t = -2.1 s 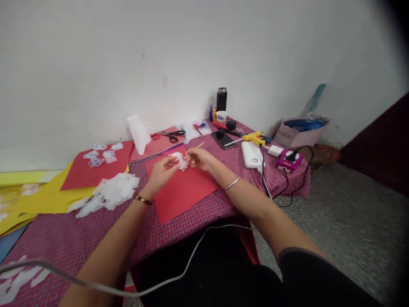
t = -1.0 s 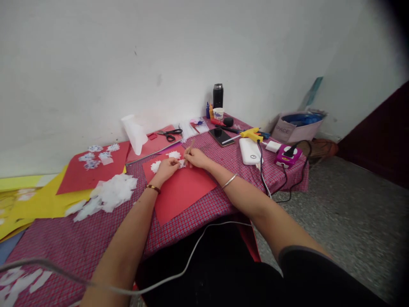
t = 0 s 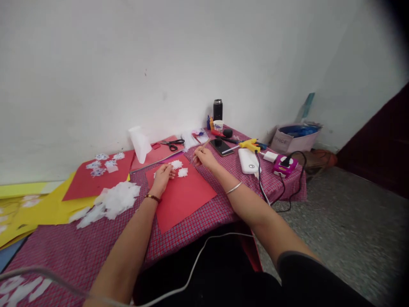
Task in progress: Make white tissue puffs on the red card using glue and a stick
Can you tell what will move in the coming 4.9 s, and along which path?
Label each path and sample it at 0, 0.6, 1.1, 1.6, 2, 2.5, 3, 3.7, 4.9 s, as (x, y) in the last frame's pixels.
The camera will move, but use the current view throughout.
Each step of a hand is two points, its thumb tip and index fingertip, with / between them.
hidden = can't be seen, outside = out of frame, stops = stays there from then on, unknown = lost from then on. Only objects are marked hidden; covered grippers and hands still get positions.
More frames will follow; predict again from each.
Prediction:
thin wooden stick: (200, 150) (198, 153) (200, 157) (200, 152) (200, 153) (196, 157) (194, 162) (194, 162) (197, 153)
left hand: (176, 166)/(176, 166) (174, 165)/(179, 170) (182, 193)/(187, 188) (178, 196)/(184, 178) (181, 189)/(186, 179) (174, 188)/(170, 198) (182, 193)/(176, 202) (115, 216)/(115, 222) (105, 221)/(101, 222)
right hand: (188, 154)/(189, 153) (191, 158)/(192, 159) (193, 157)/(192, 159) (194, 154)/(194, 159) (195, 155)/(195, 160) (190, 159)/(189, 163) (186, 166)/(186, 169) (187, 167)/(189, 169) (193, 148)/(188, 154)

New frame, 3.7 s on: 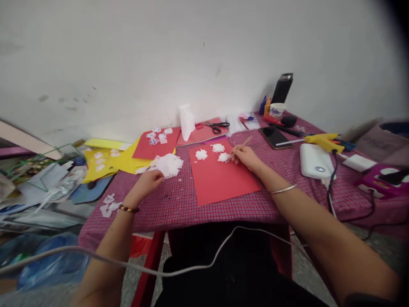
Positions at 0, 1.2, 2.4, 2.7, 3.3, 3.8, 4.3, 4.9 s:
thin wooden stick: (240, 148) (246, 139) (224, 154) (226, 146) (220, 150) (226, 147) stops
small white tissue piece: hidden (152, 172) (208, 157) (200, 156) (201, 155) (202, 152) (207, 152) (209, 156)
left hand: (164, 179)/(164, 184) (157, 180)/(155, 180) (212, 160)/(208, 159) (205, 156)/(201, 157) (203, 157)/(202, 158) (205, 155)/(203, 156) (209, 156)/(206, 155) (208, 156)/(206, 157)
right hand: (230, 152)/(232, 155) (242, 133)/(236, 139) (210, 157)/(214, 154) (218, 144)/(211, 148) (211, 149)/(209, 153) (211, 149)/(211, 150) (212, 149)/(212, 149) (213, 146)/(213, 149)

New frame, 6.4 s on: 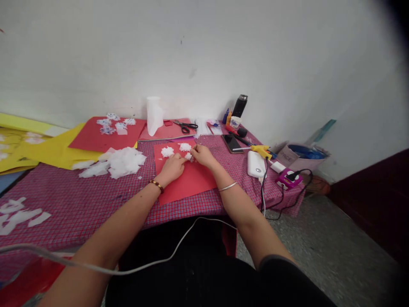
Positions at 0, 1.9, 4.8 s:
red card with white tissue puffs: (186, 172) hidden (187, 144)
thin wooden stick: (195, 150) (215, 139) hidden
right hand: (190, 150)/(190, 154) (202, 139)/(202, 138) unknown

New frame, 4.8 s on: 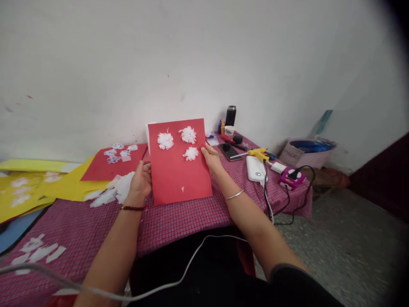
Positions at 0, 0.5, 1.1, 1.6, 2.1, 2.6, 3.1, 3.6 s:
red card with white tissue puffs: (180, 163) (180, 162) (179, 168) (178, 169) (177, 171) (178, 171) (175, 173) (175, 174)
left hand: (143, 161)/(153, 164) (147, 161)/(155, 161) (150, 160)/(157, 159) (153, 163)/(157, 162) (153, 166)/(153, 160) (160, 160)/(160, 157) (156, 160)/(156, 159) (156, 161)/(157, 159)

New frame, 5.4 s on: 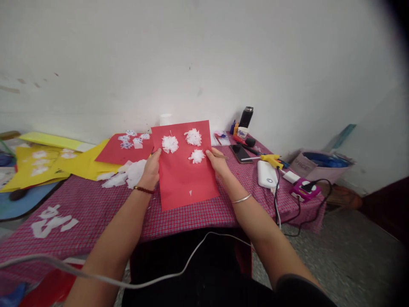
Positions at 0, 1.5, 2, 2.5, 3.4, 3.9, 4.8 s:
red card with white tissue puffs: (186, 165) (189, 157) (190, 156) (191, 156) (193, 173) stops
right hand: (205, 151)/(203, 149) (211, 147)/(208, 145) (212, 147)/(209, 144) (213, 147)/(210, 145) (206, 155)/(207, 152) stops

